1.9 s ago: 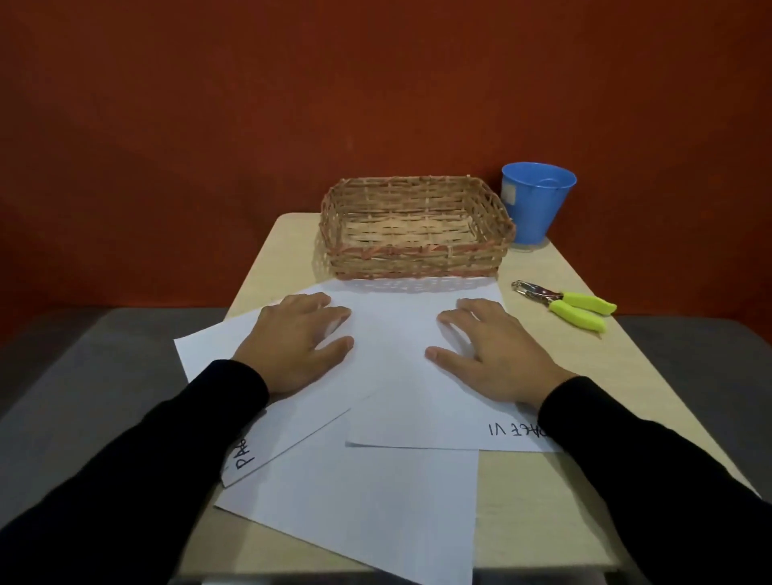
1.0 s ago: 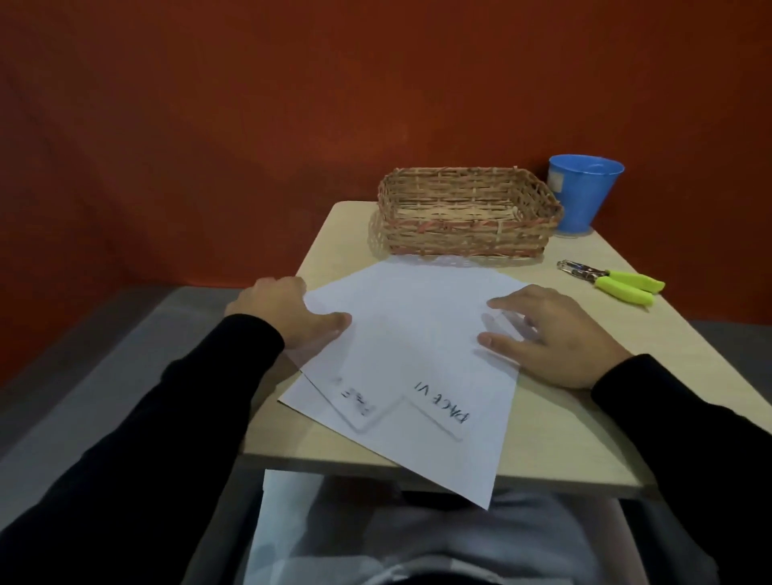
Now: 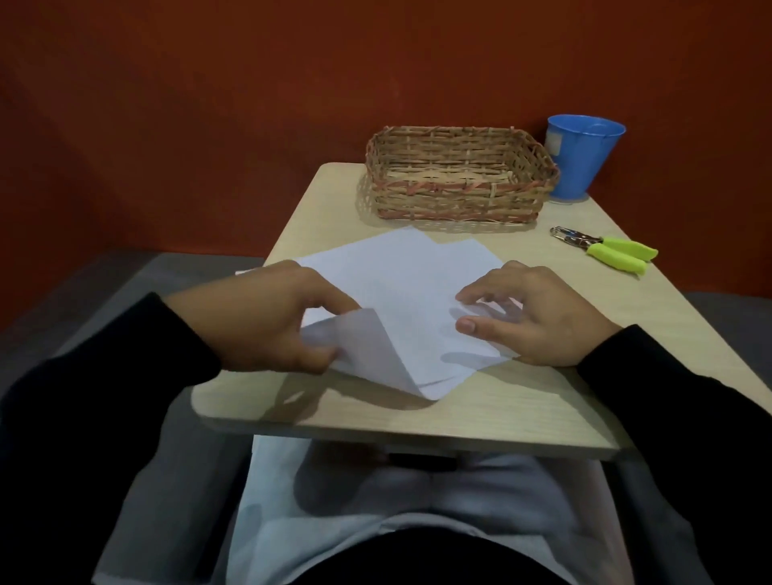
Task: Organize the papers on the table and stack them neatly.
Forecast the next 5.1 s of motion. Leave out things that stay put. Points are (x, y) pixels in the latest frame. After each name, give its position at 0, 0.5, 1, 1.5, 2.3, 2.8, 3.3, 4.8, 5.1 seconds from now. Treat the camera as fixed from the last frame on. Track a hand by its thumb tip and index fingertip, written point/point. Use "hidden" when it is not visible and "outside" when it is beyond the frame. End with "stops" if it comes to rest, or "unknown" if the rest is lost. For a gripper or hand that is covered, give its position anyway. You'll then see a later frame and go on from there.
stack of white paper sheets: (404, 308) (393, 305) (394, 320) (408, 250) (435, 160) (448, 149) (451, 153) (444, 207) (386, 223)
left hand: (338, 359)/(380, 335) (260, 266)/(300, 259) (343, 266)/(308, 234) (347, 208)/(349, 184) (352, 189)/(320, 143) (356, 186)/(334, 140) (358, 243)/(363, 191) (388, 271)/(408, 260) (355, 261)/(371, 250)
right hand: (462, 320)/(459, 301) (431, 329)/(432, 316) (419, 335)/(417, 306) (480, 234)/(495, 196) (510, 190)/(513, 161) (506, 189)/(503, 167) (482, 225)/(480, 208) (487, 202)/(478, 213) (564, 232)/(588, 224)

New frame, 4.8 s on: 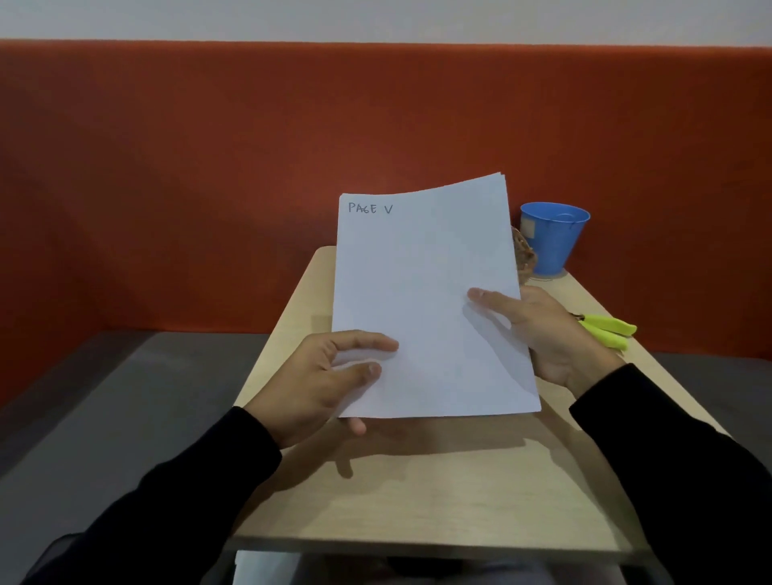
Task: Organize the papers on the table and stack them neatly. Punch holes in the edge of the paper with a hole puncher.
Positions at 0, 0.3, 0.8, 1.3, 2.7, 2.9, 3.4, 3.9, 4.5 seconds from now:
stack of white paper sheets: (432, 302) (379, 315) (370, 315) (382, 316) (330, 322) stops
hole puncher with lime-green handles: (603, 329) (603, 329) (550, 335) (517, 353) (415, 423) (412, 424) (408, 430) stops
left hand: (382, 363)/(400, 352) (349, 352)/(365, 341) (352, 377)/(357, 354) (356, 383)/(369, 372) (361, 353)/(379, 320) (364, 352)/(379, 320) (370, 354)/(385, 322) stops
right hand: (471, 293)/(464, 303) (546, 313)/(568, 304) (559, 339)/(555, 332) (522, 351)/(531, 336) (414, 386)/(430, 421) stops

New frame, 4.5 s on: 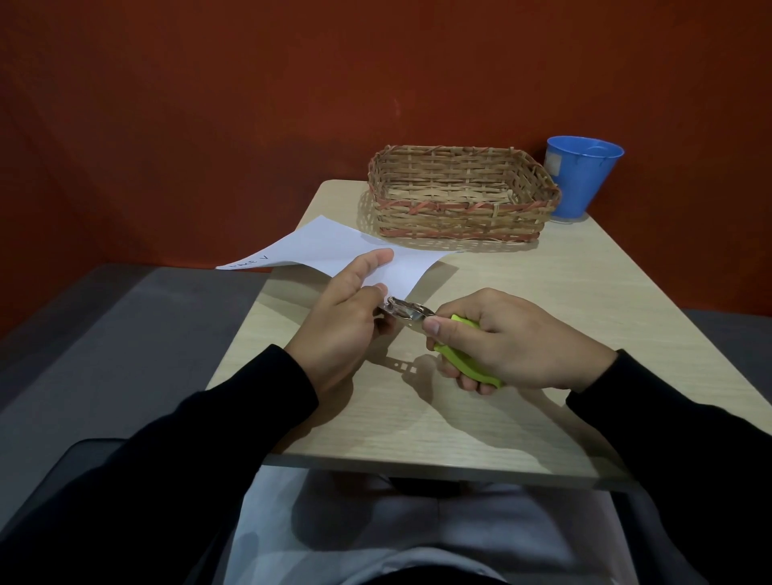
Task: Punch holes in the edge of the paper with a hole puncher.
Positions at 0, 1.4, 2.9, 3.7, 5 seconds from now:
stack of white paper sheets: (340, 250) (356, 248) (362, 242) (362, 246) (380, 260)
hole puncher with lime-green handles: (443, 337) (463, 326) (481, 299) (489, 296) (496, 317)
left hand: (379, 287)/(398, 254) (397, 276)/(416, 251) (426, 262)/(427, 255) (431, 273)/(432, 258) (391, 286)/(377, 254)
right hand: (423, 316)/(442, 353) (446, 310)/(461, 345) (470, 297)/(504, 325) (474, 290)/(500, 321) (476, 301)/(486, 326)

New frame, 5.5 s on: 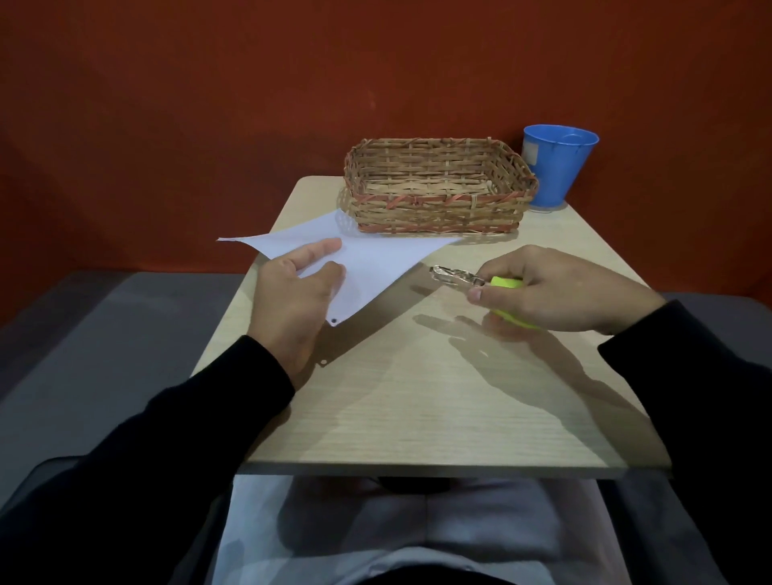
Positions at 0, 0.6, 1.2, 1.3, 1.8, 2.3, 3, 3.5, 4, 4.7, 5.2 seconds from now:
stack of white paper sheets: (352, 256) (391, 204) (437, 202) (466, 200) (476, 114) (476, 142) (465, 155) (421, 201) (414, 180) (412, 184) (415, 193)
hole puncher with lime-green handles: (482, 289) (529, 270) (542, 273) (544, 274) (556, 277) (556, 277) (556, 277) (545, 272) (503, 246) (492, 250) (494, 253)
left hand: (338, 270)/(339, 241) (370, 224)/(359, 148) (391, 238)/(437, 147) (392, 242)/(456, 169) (382, 162)/(370, 113) (399, 210)/(399, 177) (432, 213)/(444, 183) (399, 205)/(402, 178) (391, 202)/(388, 174) (392, 208)/(389, 181) (394, 209)/(391, 182)
right hand: (468, 292)/(486, 312) (522, 278)/(537, 275) (493, 199)/(450, 221) (506, 201)/(458, 203) (539, 91)/(546, 66) (516, 172)/(528, 148) (513, 151)/(509, 139) (519, 292)/(532, 275) (505, 239)/(503, 259) (480, 246)/(491, 276) (481, 245)/(498, 274)

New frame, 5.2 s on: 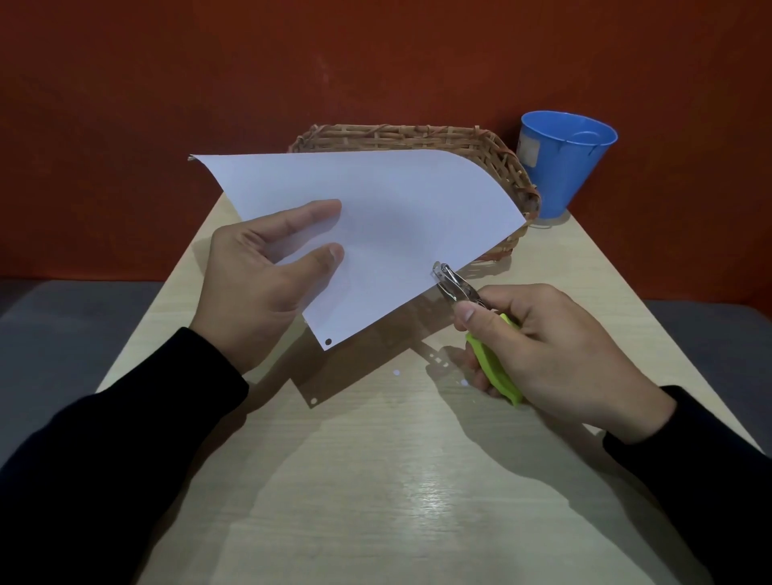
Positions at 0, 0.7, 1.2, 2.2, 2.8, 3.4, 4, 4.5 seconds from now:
stack of white paper sheets: (368, 223) (364, 223) (364, 224) (350, 210) (366, 243) (356, 272) (355, 253) (367, 243)
hole puncher with lime-green handles: (480, 326) (480, 327) (481, 329) (478, 332) (524, 310) (526, 277) (513, 259) (514, 269)
left hand: (336, 248)/(331, 206) (331, 246)/(328, 205) (335, 249)/(330, 208) (333, 266)/(334, 230) (329, 250)/(334, 209) (303, 279)/(318, 243) (492, 356)/(478, 246) (425, 283)/(431, 260)
right hand: (462, 304)/(485, 344) (461, 303)/(481, 340) (459, 306)/(489, 347) (451, 318)/(453, 344) (501, 316)/(525, 318) (475, 265)/(488, 256) (454, 263)/(487, 244) (458, 263)/(474, 248)

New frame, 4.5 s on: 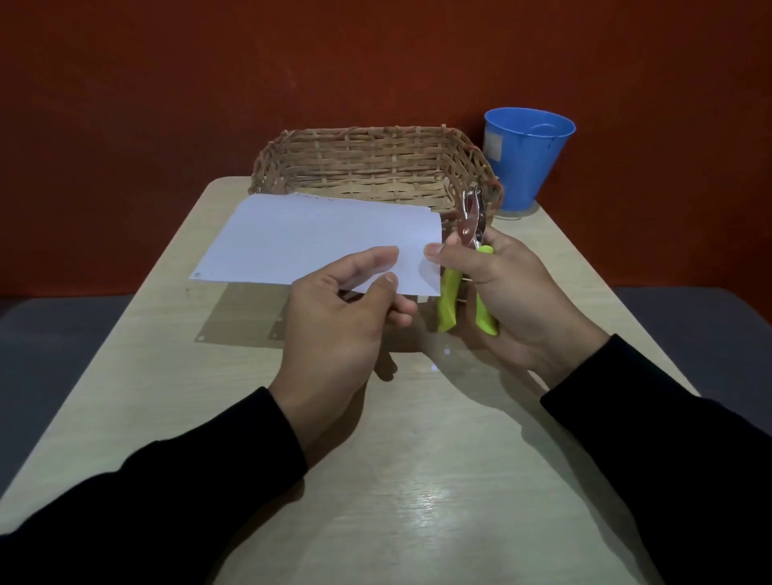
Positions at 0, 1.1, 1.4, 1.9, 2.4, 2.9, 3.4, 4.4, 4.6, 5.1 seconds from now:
stack of white paper sheets: (332, 239) (315, 236) (317, 237) (318, 240) (318, 239) (319, 240) (319, 241) (324, 244) (318, 241) (314, 227)
hole puncher with lime-green handles: (470, 256) (467, 332) (464, 332) (463, 333) (466, 335) (465, 337) (467, 338) (465, 336) (459, 326) (454, 314)
left hand: (390, 275)/(394, 252) (371, 271)/(371, 241) (372, 273)/(373, 242) (371, 275)/(373, 246) (370, 277)/(374, 247) (370, 278)/(373, 249) (370, 278)/(372, 249) (389, 288)/(382, 265) (391, 282)/(374, 256) (389, 265)/(369, 229)
right hand: (420, 254)/(437, 239) (446, 328)/(459, 351) (440, 319)/(462, 351) (436, 317)/(460, 356) (437, 319)/(461, 356) (438, 322)/(448, 350) (437, 324)/(451, 354) (434, 331)/(461, 361) (433, 335)/(446, 350) (439, 330)/(443, 337)

